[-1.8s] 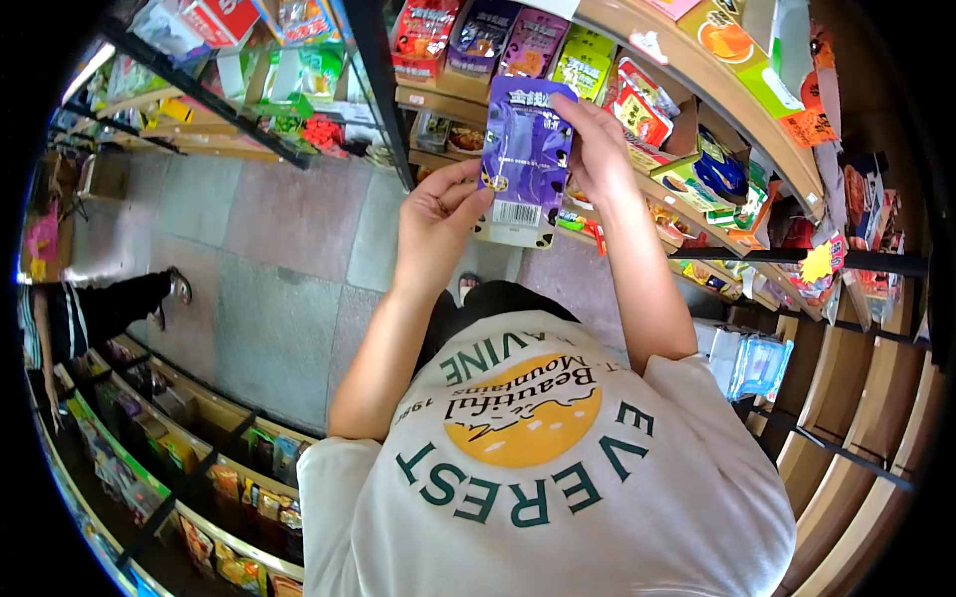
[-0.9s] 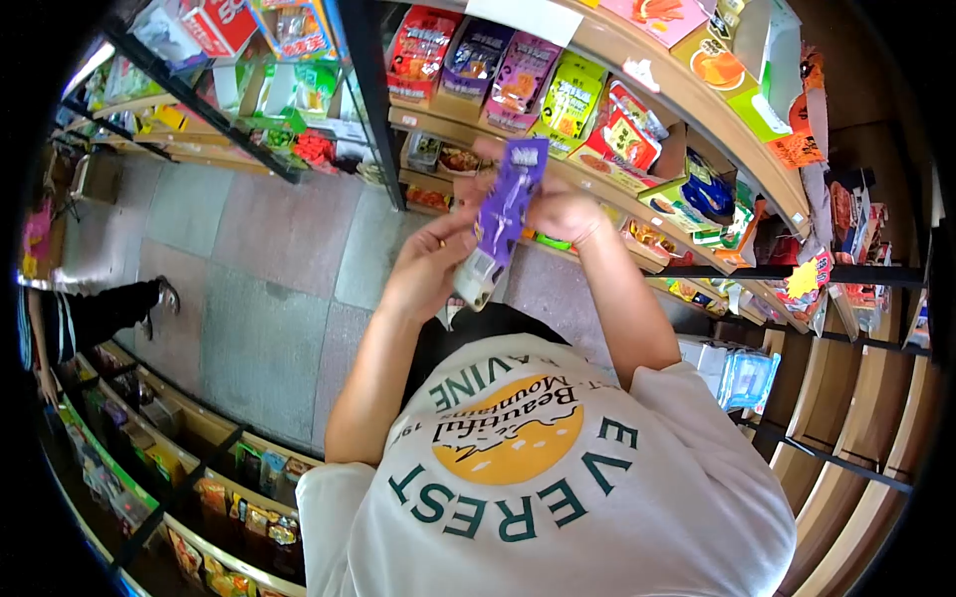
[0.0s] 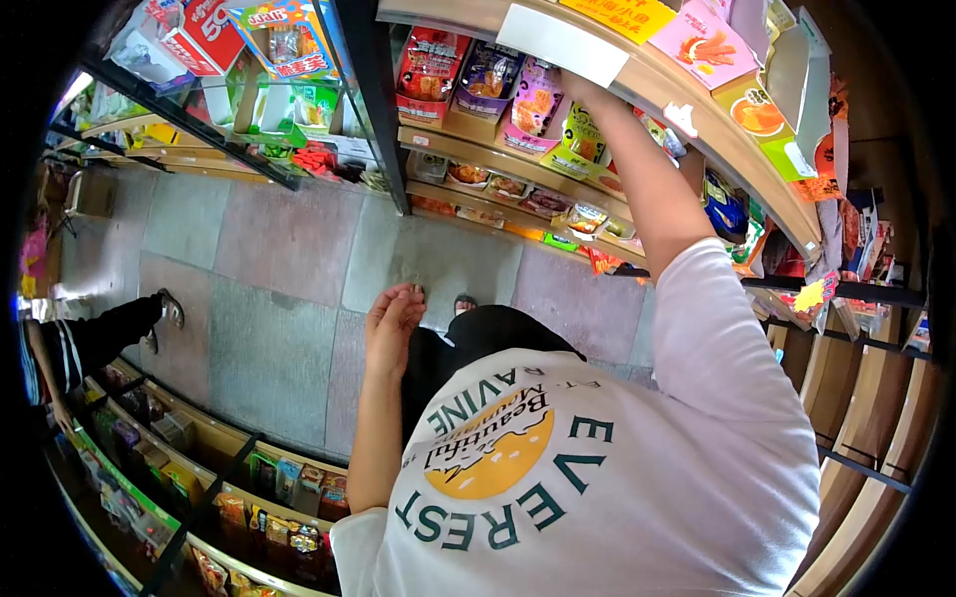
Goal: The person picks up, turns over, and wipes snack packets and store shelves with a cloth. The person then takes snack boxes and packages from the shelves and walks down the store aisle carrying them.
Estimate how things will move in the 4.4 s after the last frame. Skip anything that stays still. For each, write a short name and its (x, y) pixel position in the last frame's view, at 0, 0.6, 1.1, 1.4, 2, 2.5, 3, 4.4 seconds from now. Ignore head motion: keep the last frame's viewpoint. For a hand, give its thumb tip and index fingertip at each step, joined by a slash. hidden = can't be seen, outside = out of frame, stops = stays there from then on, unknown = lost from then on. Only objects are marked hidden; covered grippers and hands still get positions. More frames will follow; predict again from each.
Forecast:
pink snack packet: (535, 99) (535, 96) (597, 239) (608, 255) (594, 214) (595, 209) (543, 100) (543, 100)
lime green snack packet: (583, 136) (583, 136) (583, 136) (583, 136) (583, 136) (583, 136) (583, 136) (645, 183)
left hand: (404, 293)/(409, 286) (409, 296)/(415, 287) (494, 270)/(508, 264) (563, 305)/(568, 286) (550, 289)/(553, 271) (553, 279)/(552, 266) (511, 288)/(511, 276) (489, 303)/(495, 295)
right hand: (550, 63)/(559, 47) (564, 60)/(571, 52) (632, 165)/(638, 182) (635, 185)/(639, 200) (619, 143)/(627, 161) (619, 128)/(621, 153) (623, 46)/(617, 46) (695, 159)/(683, 153)

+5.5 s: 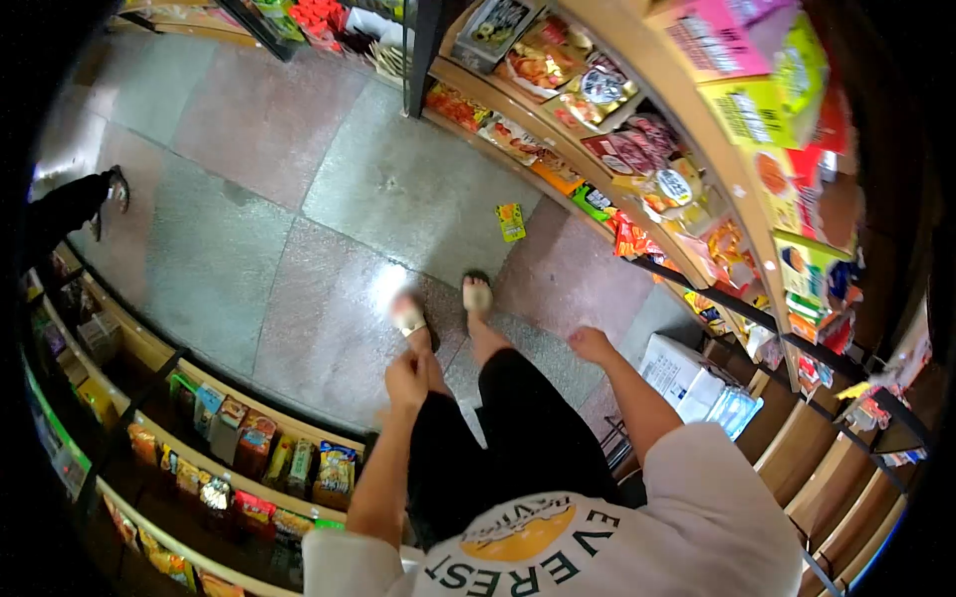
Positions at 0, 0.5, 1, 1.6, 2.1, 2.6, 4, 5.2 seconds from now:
lime green snack packet: (511, 222) (497, 212) (476, 249) (752, 472) (853, 404) hidden hidden (862, 212)
left hand: (428, 356)/(421, 360) (408, 338)/(394, 321) (431, 352)/(417, 339) (703, 481)/(711, 439) (732, 526)/(801, 423) unknown
right hand: (568, 339)/(571, 337) (504, 220)/(522, 203) (484, 262)/(485, 254) (762, 409)/(759, 393) (885, 339)/(870, 302) unknown

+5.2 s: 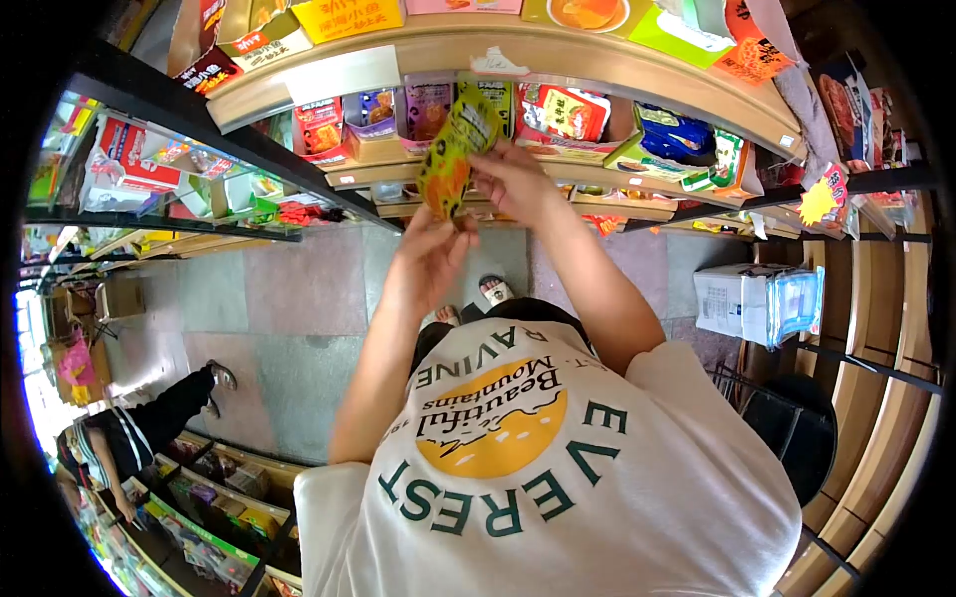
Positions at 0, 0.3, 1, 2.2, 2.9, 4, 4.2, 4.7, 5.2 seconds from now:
lime green snack packet: (459, 154) (488, 109) (497, 104) stops
red and white snack packet: (565, 113) (565, 113) (550, 102) (529, 243) (502, 341) (542, 342) (541, 354) (535, 370) (531, 386)
left hand: (448, 226)/(453, 189) (486, 129)/(496, 126) (516, 156)/(506, 126) (499, 244)/(499, 232) (464, 335)/(470, 321) (497, 335)/(493, 314) (493, 341)/(488, 318) (486, 356)/(481, 337) (480, 367)/(476, 348)
right hand: (473, 154)/(466, 142) (479, 63)/(490, 48) (576, 97)/(570, 65) (550, 204)/(514, 216) (525, 316)/(518, 306) (559, 329)/(540, 323) (557, 339)/(538, 332) (552, 358)/(538, 348) (549, 372)/(532, 357)

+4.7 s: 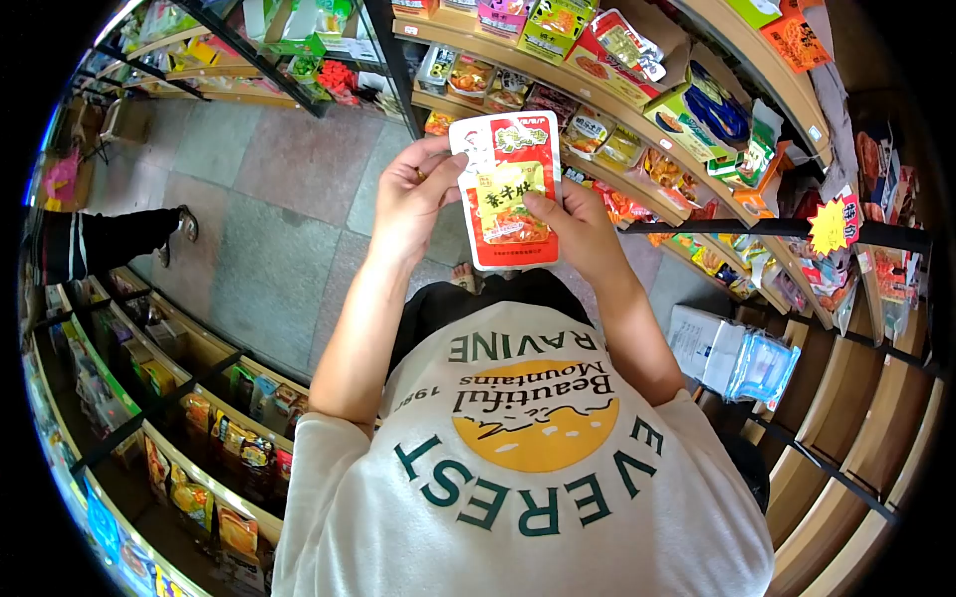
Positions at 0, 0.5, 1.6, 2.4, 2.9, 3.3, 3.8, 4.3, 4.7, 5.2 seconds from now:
red and white snack packet: (508, 190) (501, 196) (511, 192) (635, 46) stops
blue snack packet: (717, 109) (717, 109) (717, 109) (717, 109) (717, 109) (712, 113) (702, 121) (738, 131) (718, 146) (688, 152)
gray cloth: (835, 124) (835, 124) (835, 124) (835, 124) (835, 124) (833, 143) (825, 194) (699, 194) (710, 207) (726, 140)
left hand: (459, 160)/(463, 142) (448, 168)/(452, 150) (461, 158)/(465, 150) (625, 25)/(624, 34) (697, 71)/(695, 59) (717, 66)/(718, 53) (694, 106)/(695, 97) (720, 104)/(722, 99) (691, 136)/(704, 118) (702, 148)/(699, 139)
right hand: (528, 199)/(516, 190) (521, 205)/(507, 188) (531, 208)/(527, 195) (756, 163)/(756, 155) (807, 178)/(803, 167) (839, 104)/(844, 87) (842, 227)/(847, 195) (708, 201)/(722, 171) (748, 169)/(735, 143) (727, 174)/(740, 149)

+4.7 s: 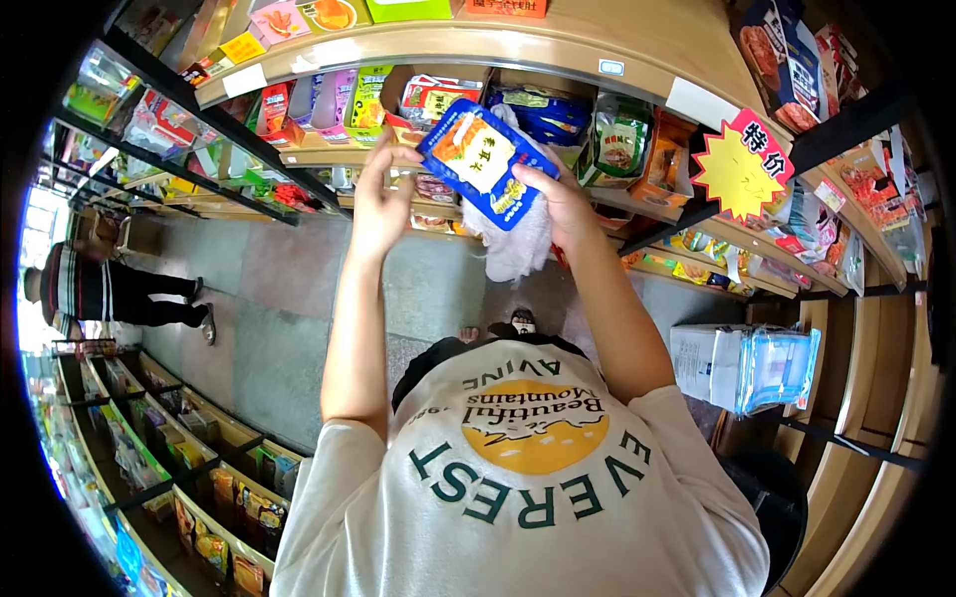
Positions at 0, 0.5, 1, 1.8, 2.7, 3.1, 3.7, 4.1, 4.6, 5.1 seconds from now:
blue snack packet: (487, 163) (425, 195) (446, 221) (428, 223) (432, 222) (494, 248) (540, 108) stops
gray cloth: (512, 231) (459, 158) (530, 184) (529, 188) (532, 188) (540, 188) (646, 282) (661, 254) (653, 271) (653, 272)
left hand: (418, 178)/(416, 155) (412, 189)/(440, 174) (405, 194)/(422, 166) (392, 205)/(401, 173) (401, 210)/(406, 175) (478, 231)/(481, 197) (569, 115)/(576, 94) (650, 150)/(640, 115) (643, 163)/(629, 127) (644, 164)/(632, 127)
right hand: (516, 170)/(512, 147) (452, 198)/(452, 163) (542, 203)/(531, 178) (531, 200)/(528, 159) (534, 204)/(539, 158) (552, 234)/(541, 201) (661, 290)/(668, 260) (678, 276)/(685, 244) (668, 287)/(672, 256) (669, 287)/(672, 257)

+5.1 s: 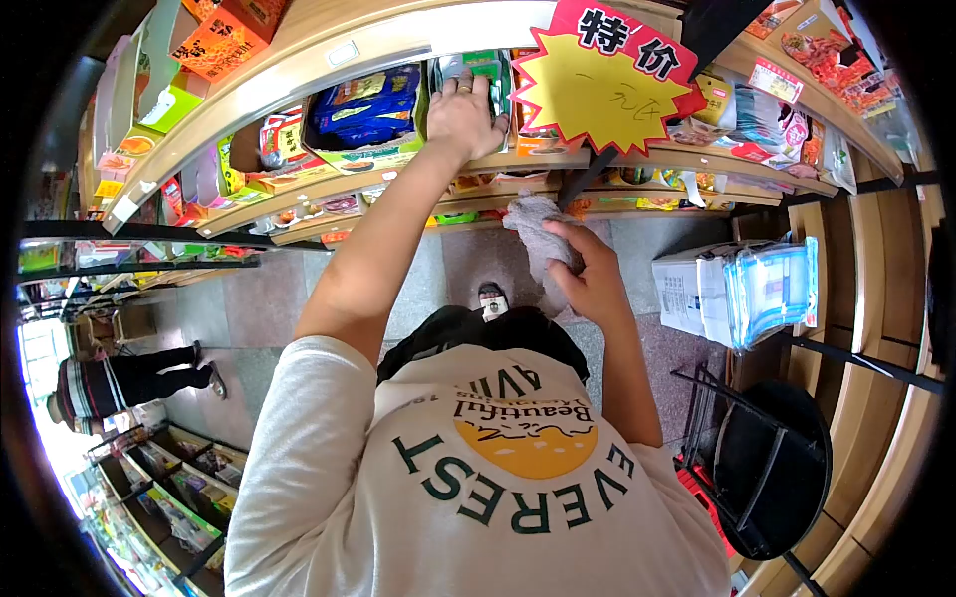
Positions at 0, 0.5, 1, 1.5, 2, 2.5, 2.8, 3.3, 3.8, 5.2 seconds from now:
gray cloth: (542, 246) (570, 274) (645, 383) (745, 350) (749, 336) (677, 289) (621, 320) (651, 327) (669, 339) (678, 345)
orange-yellow snack packet: hidden hidden hidden hidden hidden (553, 239) (576, 284) (615, 290) (644, 287) (656, 284)
left hand: (502, 119)/(476, 81) (506, 119)/(490, 84) (565, 136)/(563, 127) (549, 113)/(544, 105) (537, 111)/(532, 104) (530, 260)/(535, 236) (550, 325)/(560, 306) (577, 352)/(585, 316) (603, 346)/(610, 307) unknown
right hand: (556, 265)/(552, 227) (586, 278)/(586, 242) (652, 392)/(667, 363) (746, 365)/(758, 341) (753, 346)/(762, 322) (700, 290)/(696, 260) (636, 268)/(625, 236) (663, 268)/(659, 233) (694, 268)/(684, 236) (710, 270)/(695, 241)

